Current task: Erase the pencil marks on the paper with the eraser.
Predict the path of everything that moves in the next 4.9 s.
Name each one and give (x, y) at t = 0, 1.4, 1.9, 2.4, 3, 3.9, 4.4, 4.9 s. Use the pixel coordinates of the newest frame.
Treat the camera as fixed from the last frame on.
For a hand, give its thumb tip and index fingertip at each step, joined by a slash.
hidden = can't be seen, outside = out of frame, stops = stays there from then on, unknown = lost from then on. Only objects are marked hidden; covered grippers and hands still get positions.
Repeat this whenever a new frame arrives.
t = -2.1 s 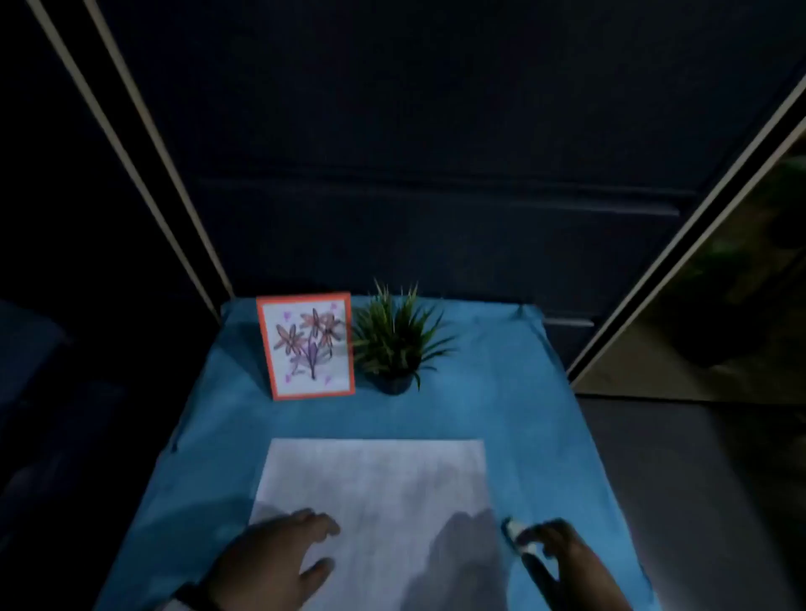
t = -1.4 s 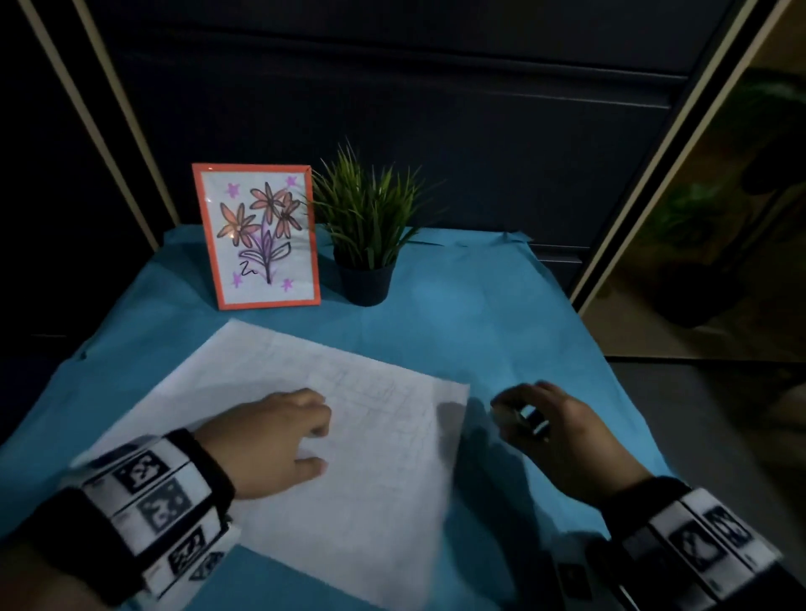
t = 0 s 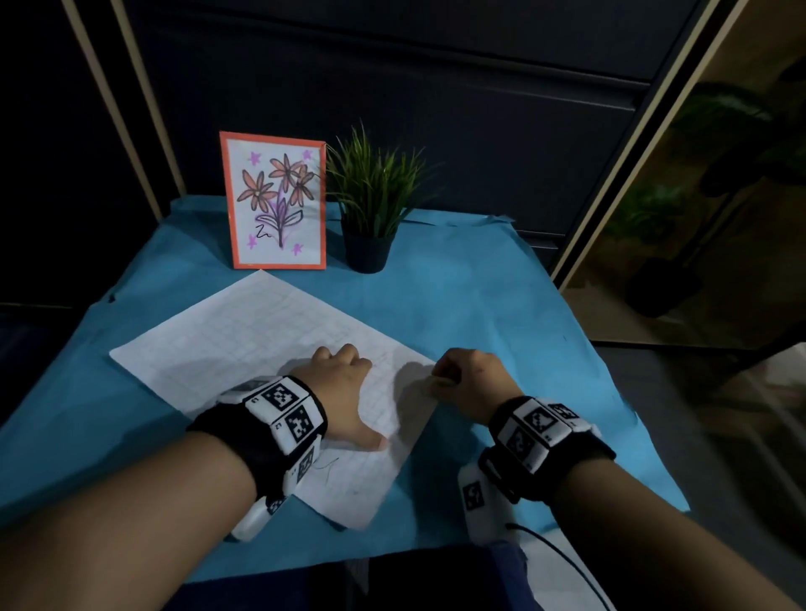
small white eraser: (440, 382) (427, 398) (415, 408) (419, 397) (402, 439) (415, 421) (401, 437) (402, 447)
left hand: (390, 442)/(370, 364) (375, 459)/(343, 368) (355, 484)/(351, 391) (355, 486)/(352, 393) (354, 487)/(351, 394) (357, 479)/(337, 387) (358, 489)/(338, 386) (360, 489)/(339, 383)
right hand: (433, 381)/(434, 375) (418, 398)/(421, 392) (404, 408)/(404, 405) (411, 396)/(410, 393) (395, 447)/(391, 434) (410, 422)/(407, 417) (392, 444)/(392, 436) (392, 456)/(389, 447)

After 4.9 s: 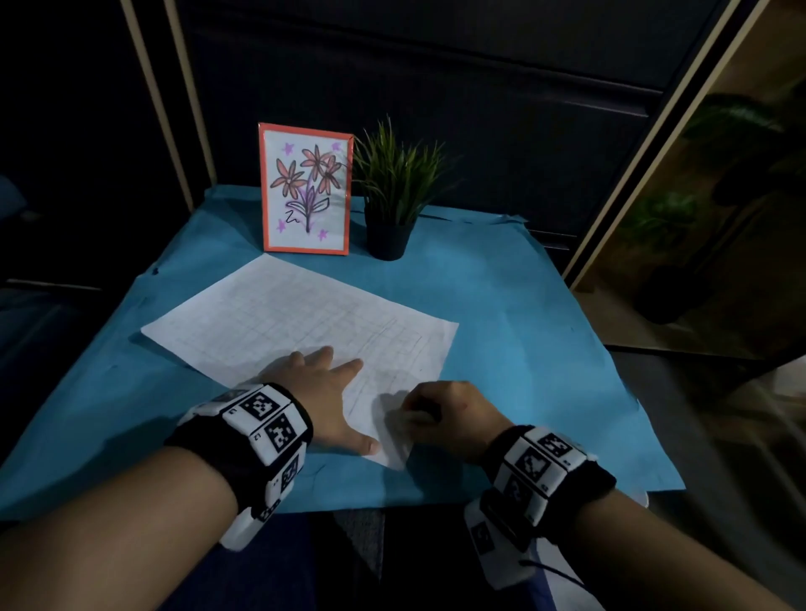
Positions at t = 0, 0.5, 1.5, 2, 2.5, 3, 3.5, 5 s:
small white eraser: (417, 417) (421, 402) (414, 428) (417, 417) (403, 427) (400, 430) (414, 403) (430, 376)
right hand: (409, 421)/(406, 414) (414, 407)/(411, 403) (408, 431)/(404, 427) (405, 420)/(400, 412) (397, 429)/(391, 414) (389, 435)/(387, 428) (399, 407)/(402, 401) (422, 376)/(423, 373)

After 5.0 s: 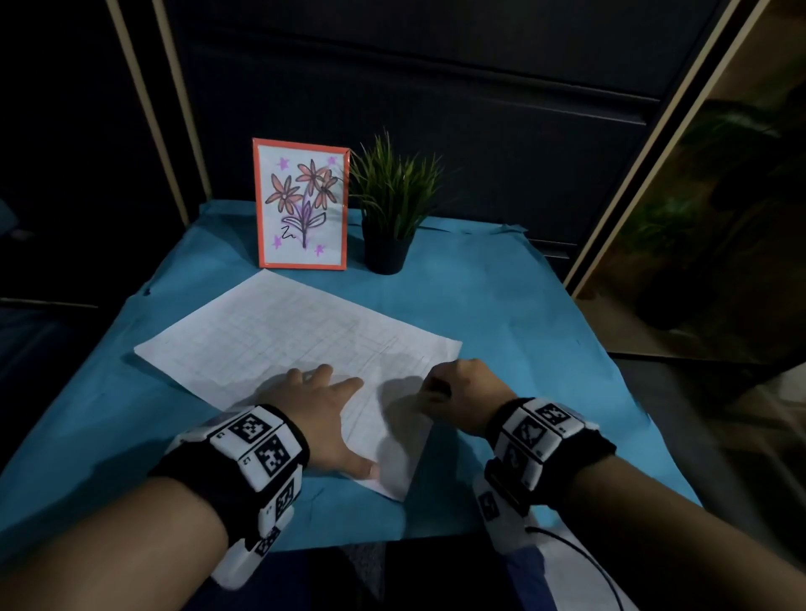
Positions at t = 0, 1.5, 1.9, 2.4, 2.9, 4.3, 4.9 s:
small white eraser: (433, 396) (369, 435) (364, 441) (362, 450) (377, 427) (401, 394) (405, 383)
left hand: (378, 469)/(360, 375) (359, 478)/(350, 376) (358, 478)/(348, 375) (354, 477)/(349, 374) (355, 475)/(350, 375) (361, 463)/(360, 382) (360, 473)/(359, 380)
right hand: (425, 397)/(426, 393) (358, 437)/(361, 430) (353, 441)/(358, 436) (347, 452)/(363, 451) (366, 428)/(378, 432) (393, 398)/(404, 408) (397, 389)/(407, 392)

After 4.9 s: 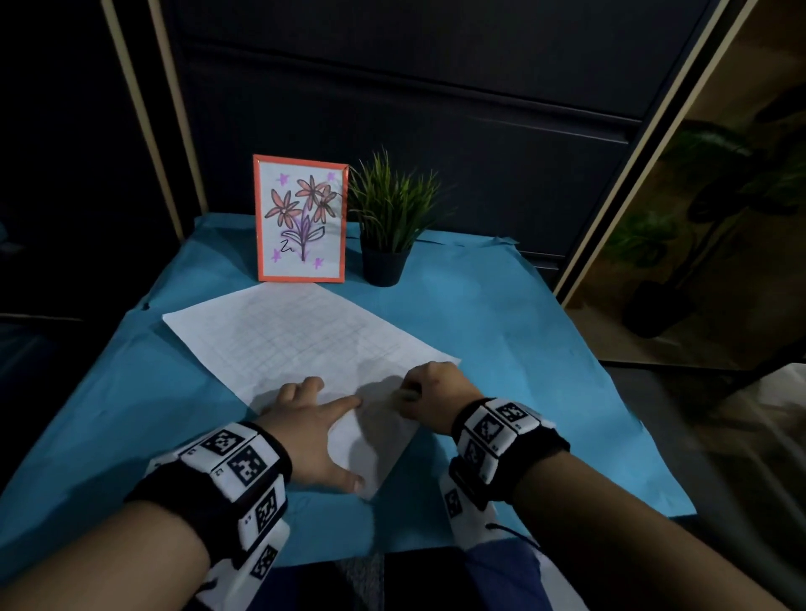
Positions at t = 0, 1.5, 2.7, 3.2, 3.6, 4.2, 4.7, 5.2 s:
white paper sheet with pencil marks: (316, 365) (316, 365) (347, 397) (339, 394) stops
small white eraser: (407, 394) (367, 451) (429, 436) (415, 447) (419, 440) (446, 422) (459, 412) (457, 414)
left hand: (365, 484)/(361, 392) (359, 487)/(352, 386) (380, 539)/(358, 463) (371, 498)/(353, 441) (362, 482)/(351, 429) (358, 483)/(343, 408) stops
right hand: (399, 400)/(409, 403) (357, 453)/(371, 455) (420, 432)/(422, 435) (405, 447)/(420, 455) (409, 437)/(427, 448) (435, 422)/(460, 432) (441, 413)/(464, 422) (455, 414)/(473, 422)

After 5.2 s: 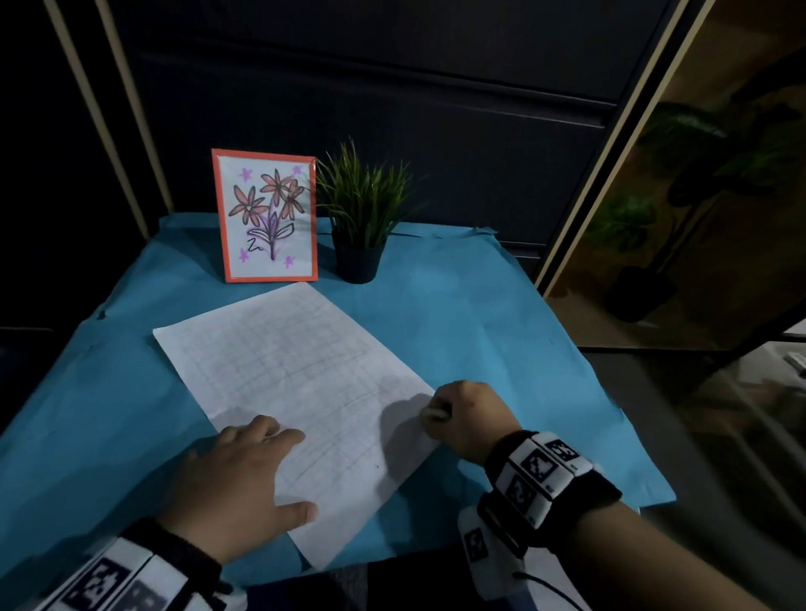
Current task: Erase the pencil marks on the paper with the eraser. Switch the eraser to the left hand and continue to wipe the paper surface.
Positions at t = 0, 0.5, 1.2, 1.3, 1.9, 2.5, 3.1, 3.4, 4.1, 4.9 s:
white paper sheet with pencil marks: (309, 399) (309, 399) (309, 399) (311, 400) (334, 387) (324, 390) (324, 390) (318, 389) (306, 434) (297, 457)
small white eraser: (435, 413) (441, 411) (435, 416) (442, 405) (456, 395) (404, 412) (422, 395) (417, 409) (398, 423) (395, 406)
left hand: (330, 494)/(316, 412) (329, 490)/(315, 409) (327, 491)/(316, 413) (322, 489)/(315, 414) (335, 485)/(328, 413) (405, 415)/(411, 395) (416, 390)/(430, 383) (416, 405)/(425, 407) (400, 419)/(410, 421) (402, 406)/(408, 404)
right hand: (433, 413)/(450, 421) (435, 410)/(451, 419) (416, 418)/(429, 425) (425, 406)/(432, 404) (434, 396)/(441, 395) (401, 426)/(407, 409) (434, 433)/(433, 395) (428, 431)/(426, 393) (429, 433)/(421, 381) (415, 421)/(410, 378)

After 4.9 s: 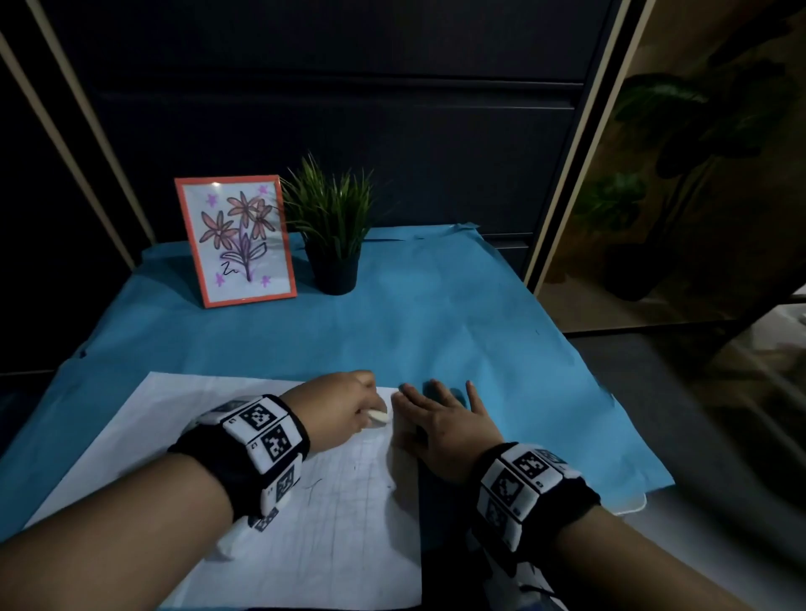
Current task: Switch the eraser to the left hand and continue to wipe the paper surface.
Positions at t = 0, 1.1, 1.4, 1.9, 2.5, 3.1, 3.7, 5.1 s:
white paper sheet with pencil marks: (252, 485) (215, 476) stops
small white eraser: (377, 416) (372, 428) (369, 454) (351, 393) (358, 417) (352, 429) (353, 423) (353, 437)
left hand: (382, 416)/(390, 413) (370, 426)/(378, 424) (369, 448)/(383, 444) (348, 392)/(355, 391) (361, 411)/(368, 409) (355, 424)/(357, 424) (356, 413)/(364, 410) (356, 432)/(357, 428)
right hand: (399, 429)/(392, 386) (399, 430)/(393, 385) (398, 432)/(392, 388) (384, 451)/(390, 385) (380, 449)/(381, 388) (383, 463)/(376, 396) (380, 457)/(367, 396) (374, 451)/(371, 393)

